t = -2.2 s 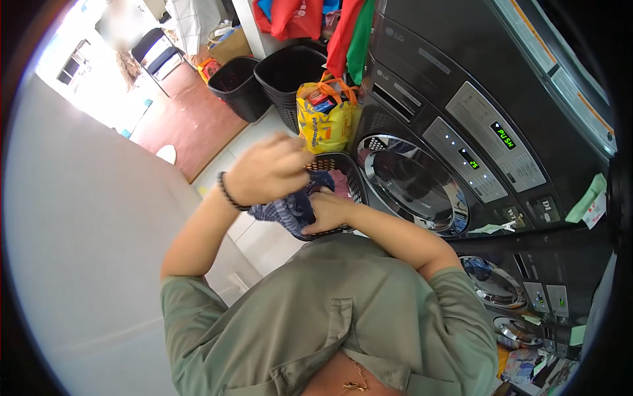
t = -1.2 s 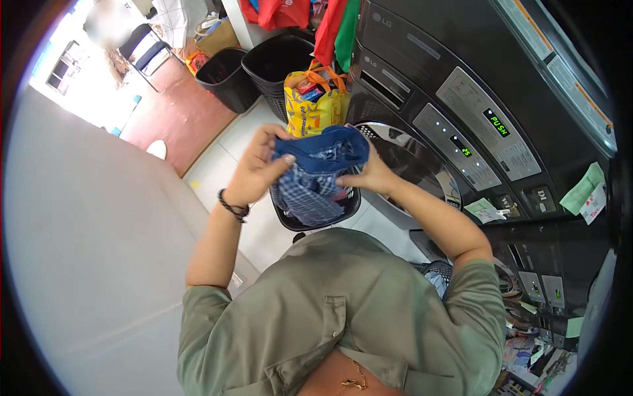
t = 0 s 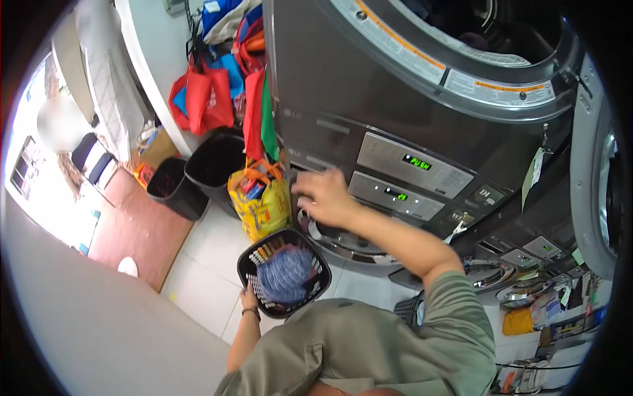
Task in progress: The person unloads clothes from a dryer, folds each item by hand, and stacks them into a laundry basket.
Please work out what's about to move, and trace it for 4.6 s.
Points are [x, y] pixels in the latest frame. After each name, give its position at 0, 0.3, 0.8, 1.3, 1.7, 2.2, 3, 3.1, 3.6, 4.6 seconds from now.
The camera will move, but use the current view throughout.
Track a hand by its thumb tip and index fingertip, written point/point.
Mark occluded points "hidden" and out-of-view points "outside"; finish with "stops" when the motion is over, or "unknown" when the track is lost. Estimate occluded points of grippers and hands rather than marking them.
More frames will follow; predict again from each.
purple underwear: hidden hidden [400, 83] [289, 222] [293, 224] [286, 269] [293, 286] [291, 289] [280, 259] [304, 258]
left hand: [252, 282]/[248, 288] [263, 283]/[257, 284] [302, 212]/[289, 181] [264, 251]/[256, 229] [227, 238]/[230, 226] [254, 252]/[280, 238] [281, 268]/[271, 256] [266, 254]/[267, 247] [251, 251]/[253, 234] [231, 284]/[218, 275]
right hand: [306, 202]/[302, 190] [463, 32]/[475, 28] [254, 246]/[237, 235] [391, 119]/[367, 134] [362, 130]/[346, 133] [307, 262]/[300, 277] [255, 260]/[245, 263] [319, 314]/[262, 292] [285, 247]/[285, 220] [361, 205]/[370, 188]

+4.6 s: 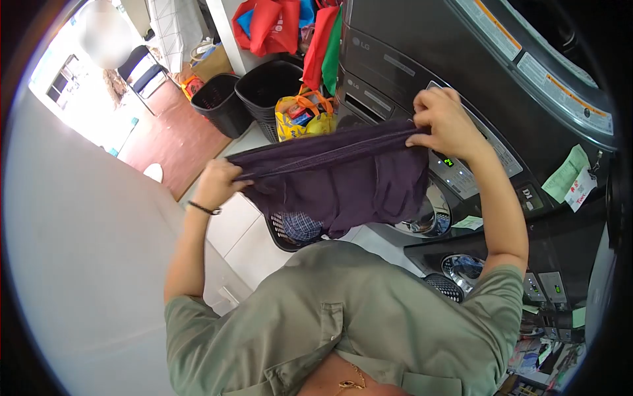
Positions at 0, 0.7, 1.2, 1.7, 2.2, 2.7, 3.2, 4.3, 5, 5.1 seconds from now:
purple underwear: [336, 180] [310, 201] [281, 165] [303, 212] [303, 212] [303, 212] [303, 212] hidden hidden hidden
black garment with yellow and white trim: hidden hidden hidden hidden outside [401, 56] [282, 151] [304, 208] [308, 200] [308, 200]
left hand: [251, 191]/[241, 179] [310, 168]/[303, 142] [261, 171]/[264, 161] [292, 249]/[297, 240] [309, 175]/[309, 168] [322, 159]/[321, 125] [238, 123]/[238, 108] [297, 227]/[296, 208] [291, 231]/[286, 225] [285, 220]/[281, 212]
right hand: [411, 142]/[424, 128] [313, 169]/[310, 141] [305, 172]/[300, 161] [433, 24]/[432, 15] unknown

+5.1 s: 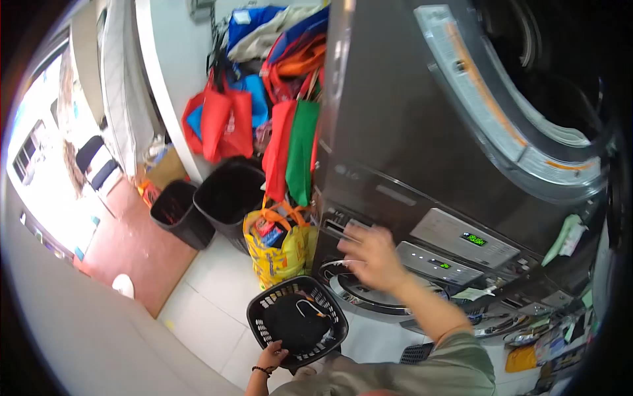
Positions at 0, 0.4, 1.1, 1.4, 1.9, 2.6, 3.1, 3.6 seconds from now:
black trousers: hidden [463, 7] [531, 85] [463, 197] [467, 268] [313, 320] [238, 371] outside
left hand: [286, 350]/[278, 341] [212, 335]/[201, 310] unknown
right hand: [351, 265]/[346, 251] [450, 15]/[463, 8] [527, 78]/[533, 60] [439, 304]/[441, 286] outside [316, 367]/[309, 342] [289, 350]/[292, 313] [202, 352]/[179, 328]

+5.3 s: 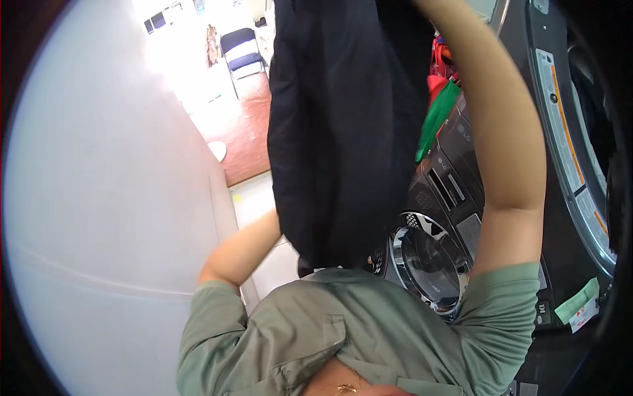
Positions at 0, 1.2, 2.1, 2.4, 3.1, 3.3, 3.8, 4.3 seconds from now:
black trousers: [346, 129] [350, 188] [376, 238] [376, 238] hidden hidden hidden hidden
navy blue garment: hidden hidden [579, 83] [573, 75] [570, 176] [435, 192] [377, 177] [368, 192]
left hand: [312, 146]/[330, 144] [342, 199]/[350, 185] [331, 235]/[333, 239] [355, 200]/[356, 199] [497, 184]/[500, 137] [445, 184]/[452, 154] [370, 138]/[384, 128] [275, 131]/[291, 130]
right hand: outside [383, 200]/[375, 194] unknown

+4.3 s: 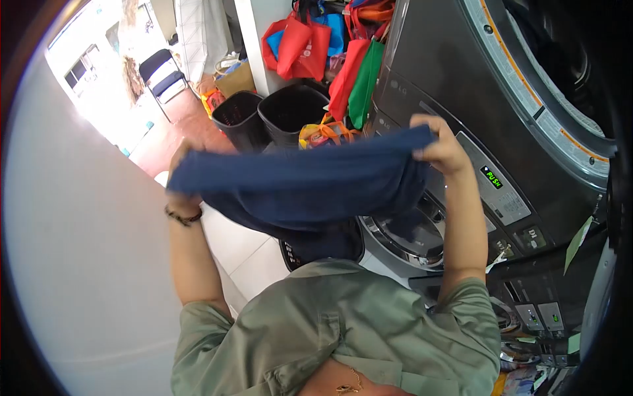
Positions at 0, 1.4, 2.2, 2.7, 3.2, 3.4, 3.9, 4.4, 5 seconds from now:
navy blue garment: [307, 183] [318, 227] [321, 236] stops
dark blue jeans: hidden hidden hidden hidden [530, 19] hidden [382, 106] [243, 236] [364, 239]
light blue jeans: hidden hidden [532, 14] [520, 8] [552, 55] stops
left hand: [199, 150]/[215, 143] [314, 179]/[304, 156] [478, 118]/[488, 92] [503, 111]/[501, 90] [502, 106]/[505, 87] [502, 106]/[508, 85] [463, 147]/[455, 85] [167, 262]/[174, 236] [234, 310]/[221, 278]
right hand: [411, 145]/[403, 135] [334, 203]/[332, 187] [535, 17]/[536, 13] [508, 33]/[506, 19] unknown

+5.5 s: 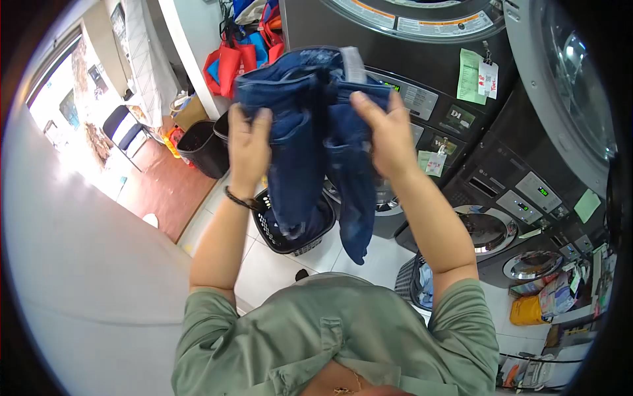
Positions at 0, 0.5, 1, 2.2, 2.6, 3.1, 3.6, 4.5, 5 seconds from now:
dark blue jeans: [316, 134] [331, 151] [332, 251] [261, 175] [287, 210] [287, 210] [287, 210] [287, 210] hidden
light blue jeans: outside outside outside outside outside outside outside [337, 207] [359, 185]
left hand: [266, 110]/[258, 99] [289, 123]/[285, 89] [338, 226]/[357, 217] [221, 166]/[238, 161] [270, 239]/[275, 249] [292, 188]/[292, 192] [265, 89]/[283, 86] [307, 210]/[306, 205] [342, 173]/[338, 167]
right hand: [358, 97]/[355, 89] [364, 116]/[374, 83] [338, 187]/[335, 175] [279, 161]/[287, 151] [327, 35]/[327, 26] outside [288, 25]/[283, 10] [336, 215]/[335, 199] [385, 163]/[376, 144]

